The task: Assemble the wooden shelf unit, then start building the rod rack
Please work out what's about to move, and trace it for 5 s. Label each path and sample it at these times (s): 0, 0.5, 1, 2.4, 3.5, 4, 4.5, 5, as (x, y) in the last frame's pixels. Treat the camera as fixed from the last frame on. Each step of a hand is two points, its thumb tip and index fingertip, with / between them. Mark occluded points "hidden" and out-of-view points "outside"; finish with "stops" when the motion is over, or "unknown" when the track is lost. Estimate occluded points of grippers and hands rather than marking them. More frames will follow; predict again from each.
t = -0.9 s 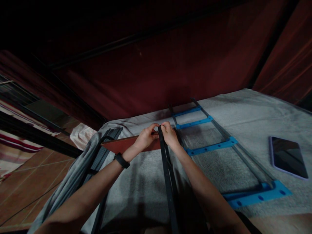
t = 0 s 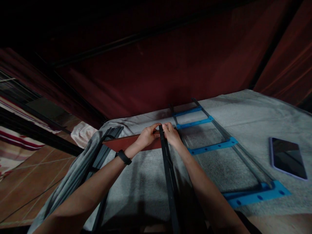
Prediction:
right hand: (164, 126)/(163, 127) (169, 132)/(167, 132) (171, 144)/(166, 142) (170, 145)/(165, 140) stops

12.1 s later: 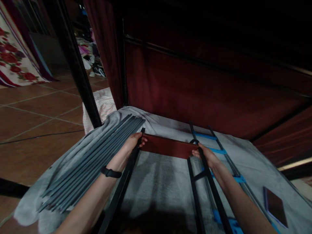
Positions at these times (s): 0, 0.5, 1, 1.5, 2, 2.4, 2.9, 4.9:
wooden two-tier shelf with black metal frame: (166, 177) (183, 189) (223, 168) (223, 195) (221, 198) (220, 197) (207, 183) (194, 175)
left hand: (145, 133)/(145, 137) (150, 110)/(154, 121) (158, 86)/(161, 94) (129, 153)/(143, 144) (120, 156)/(133, 153) (126, 163)/(132, 143) (121, 158)/(125, 142) unknown

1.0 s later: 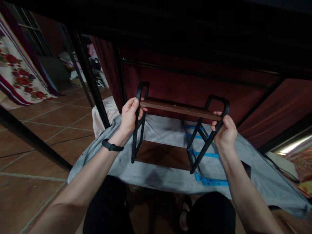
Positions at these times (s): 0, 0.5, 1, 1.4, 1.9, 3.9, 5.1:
wooden two-tier shelf with black metal frame: (172, 129) (170, 138) (169, 139) (170, 139) (169, 139) (169, 142) (169, 142)
left hand: (139, 99)/(143, 101) (132, 123)/(138, 123) (128, 127)/(134, 128) (131, 129)/(133, 124) (129, 131)/(130, 127) unknown
right hand: (225, 115)/(219, 115) (224, 140)/(214, 137) (224, 143)/(213, 139) (225, 147)/(217, 140) (225, 152)/(218, 146) (190, 176)/(191, 179) (191, 178)/(192, 180)

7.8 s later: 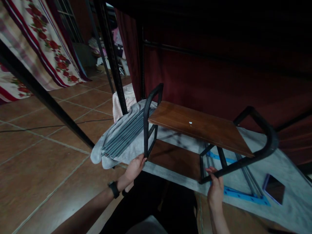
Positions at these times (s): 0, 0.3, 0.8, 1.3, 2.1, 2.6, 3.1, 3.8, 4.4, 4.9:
wooden two-tier shelf with black metal frame: (187, 139) (182, 138) (194, 141) (189, 138) stops
left hand: (146, 158)/(146, 160) (145, 158)/(145, 160) (147, 159)/(147, 160) (146, 158)/(147, 159) (147, 159)/(147, 160) (147, 157)/(145, 161) (143, 160)/(144, 162) (143, 159)/(144, 163) (139, 164)/(144, 162) (140, 163)/(145, 162)
right hand: (213, 174)/(209, 169) (206, 176)/(203, 173) (208, 178)/(206, 174) (206, 178)/(205, 174) (206, 182)/(206, 183) (206, 180)/(206, 184) (206, 182)/(206, 185) stops

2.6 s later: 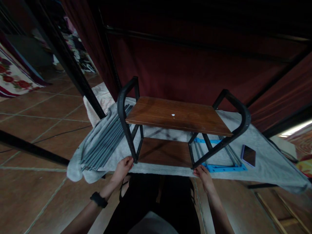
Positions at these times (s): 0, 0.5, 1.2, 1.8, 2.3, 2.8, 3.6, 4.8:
left hand: (135, 159)/(134, 163) (131, 163)/(134, 165) (132, 163)/(134, 166) (128, 168)/(133, 165) (128, 167)/(134, 164) (131, 165)/(133, 165) (134, 161)/(134, 163) (134, 161)/(135, 162)

